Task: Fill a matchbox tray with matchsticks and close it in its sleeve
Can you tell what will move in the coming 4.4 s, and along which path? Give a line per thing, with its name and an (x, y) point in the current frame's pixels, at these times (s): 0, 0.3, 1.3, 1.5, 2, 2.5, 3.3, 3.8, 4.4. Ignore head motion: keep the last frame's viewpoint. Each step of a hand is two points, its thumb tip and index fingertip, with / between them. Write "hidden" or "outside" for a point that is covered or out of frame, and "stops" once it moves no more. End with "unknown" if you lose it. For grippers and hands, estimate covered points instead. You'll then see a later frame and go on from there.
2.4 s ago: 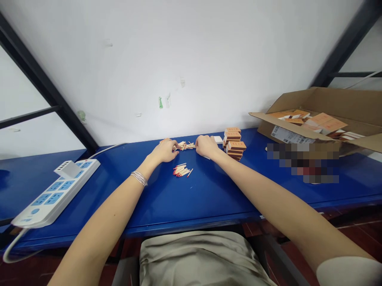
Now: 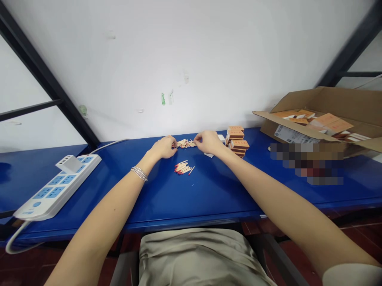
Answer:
single matchstick: (193, 141) (181, 159) (181, 161) hidden hidden hidden hidden hidden hidden
right hand: (195, 142)/(194, 143) (188, 157)/(185, 159) (188, 158)/(186, 158) (192, 155)/(189, 155) (200, 145)/(198, 145) (201, 145)/(198, 146) (197, 144)/(197, 145) (200, 142)/(198, 144) (198, 147)/(194, 147)

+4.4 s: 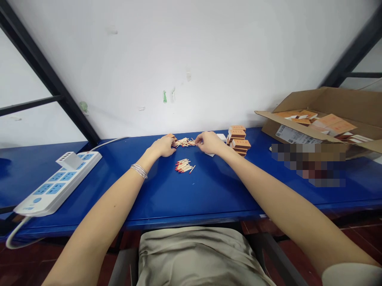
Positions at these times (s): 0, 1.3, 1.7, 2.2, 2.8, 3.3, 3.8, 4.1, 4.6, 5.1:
single matchstick: hidden hidden hidden (199, 143) (197, 146) (187, 159) hidden hidden hidden hidden
left hand: (175, 151)/(175, 149) (174, 151)/(174, 148) (174, 151)/(174, 148) (174, 151)/(174, 149) (184, 157)/(179, 158) (185, 161)/(185, 161) (189, 173)/(185, 165) (186, 175)/(183, 167) (185, 170)/(181, 168) (189, 177)/(183, 167)
right hand: (199, 145)/(195, 145) (206, 145)/(200, 141) (198, 146)/(191, 143) (203, 145)/(202, 145) (204, 148)/(202, 150) (192, 159)/(191, 160) (197, 167)/(194, 165) (193, 166)/(190, 168) (199, 162)/(193, 163) (207, 152)/(201, 150)

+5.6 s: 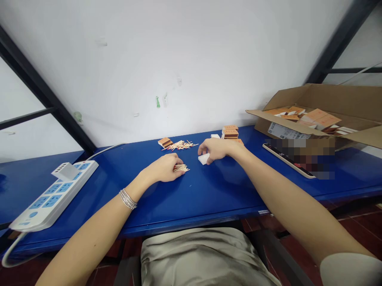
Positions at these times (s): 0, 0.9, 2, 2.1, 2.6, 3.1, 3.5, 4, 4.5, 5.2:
white matchbox tray: (204, 158) (198, 176) stops
bunch of red-tipped matchsticks: (181, 168) (178, 169) (177, 169) (177, 169) (178, 168) (178, 164) (183, 161) (182, 161) (190, 165) (198, 170)
left hand: (184, 171)/(184, 169) (169, 175)/(174, 162) (179, 173)/(174, 171) (179, 171)/(174, 170) (177, 169)/(174, 173) (178, 164)/(176, 167) (183, 163)/(180, 168) (181, 161)/(180, 166) (195, 166)/(194, 171) (196, 174)/(198, 172)
right hand: (209, 165)/(200, 157) (190, 173)/(185, 162) (181, 172)/(179, 169) (180, 172)/(179, 169) (180, 173)/(180, 170) (179, 167)/(181, 167) (185, 166)/(186, 165) (182, 164)/(186, 164) (197, 170)/(197, 168) (198, 165)/(199, 164)

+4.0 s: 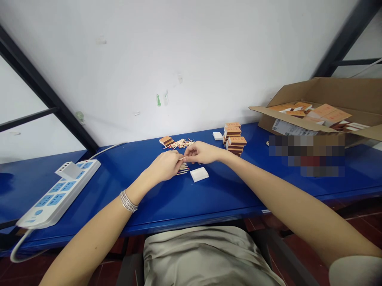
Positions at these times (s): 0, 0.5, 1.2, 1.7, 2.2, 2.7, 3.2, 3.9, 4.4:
white matchbox tray: (199, 174) (199, 174) (199, 174) (198, 172) (198, 173) (197, 172) (198, 167) (192, 182) (193, 181)
bunch of red-tipped matchsticks: (183, 160) (191, 163) (199, 169) (197, 171) (197, 171) (197, 170) (184, 168) (180, 166) (181, 166)
left hand: (182, 160)/(181, 164) (196, 165)/(195, 170) (198, 172)/(199, 170) (195, 172)/(191, 171) (193, 171)/(189, 173) (195, 173)/(188, 172) (192, 175)/(187, 168) (181, 170)/(178, 166) (180, 171)/(178, 166)
right hand: (183, 162)/(187, 163) (198, 169)/(198, 166) (199, 164)/(200, 163) (204, 171)/(204, 167) (203, 167)/(201, 169) (202, 169)/(200, 167) (203, 180)/(198, 165) (196, 183)/(188, 173) (191, 168)/(188, 169)

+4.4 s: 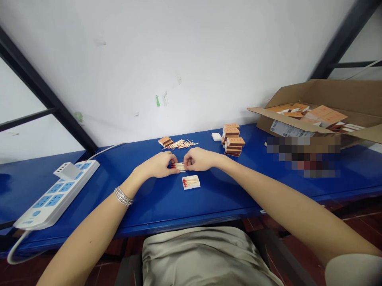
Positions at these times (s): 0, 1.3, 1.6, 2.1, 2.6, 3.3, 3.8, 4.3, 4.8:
bunch of red-tipped matchsticks: (180, 167) (181, 168) (179, 167) (181, 166) (183, 162) (188, 173) (191, 178) stops
left hand: (179, 171)/(176, 167) (185, 166)/(182, 164) (178, 173)/(176, 164) (180, 168)/(178, 167) (182, 164)/(180, 165) (186, 177)/(184, 177) (190, 183)/(190, 181) (192, 183)/(194, 181) (189, 183)/(188, 178)
right hand: (189, 169)/(187, 170) (189, 161)/(189, 159) (182, 174)/(180, 163) (182, 168)/(183, 166) (185, 164)/(185, 164) (193, 173)/(189, 172) (196, 170)/(191, 171) (199, 170)/(193, 170) (203, 188)/(198, 179)

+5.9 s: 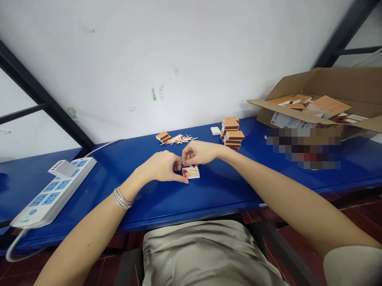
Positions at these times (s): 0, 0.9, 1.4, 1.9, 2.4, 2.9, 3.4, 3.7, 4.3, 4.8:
left hand: (189, 183)/(178, 172) (186, 172)/(185, 172) (187, 172)/(188, 171) (180, 163)/(180, 154) (178, 162)/(177, 160) (179, 161)/(179, 160) (180, 160)/(178, 161) (179, 159)/(176, 161) (180, 157)/(177, 159) (180, 156)/(177, 158)
right hand: (187, 166)/(185, 166) (196, 169)/(194, 161) (199, 176)/(197, 167) (196, 178)/(195, 167) (193, 183)/(188, 168) (183, 162)/(183, 157) (184, 158)/(182, 159) (183, 159)/(182, 159) (182, 157)/(183, 158) (181, 158)/(181, 155)

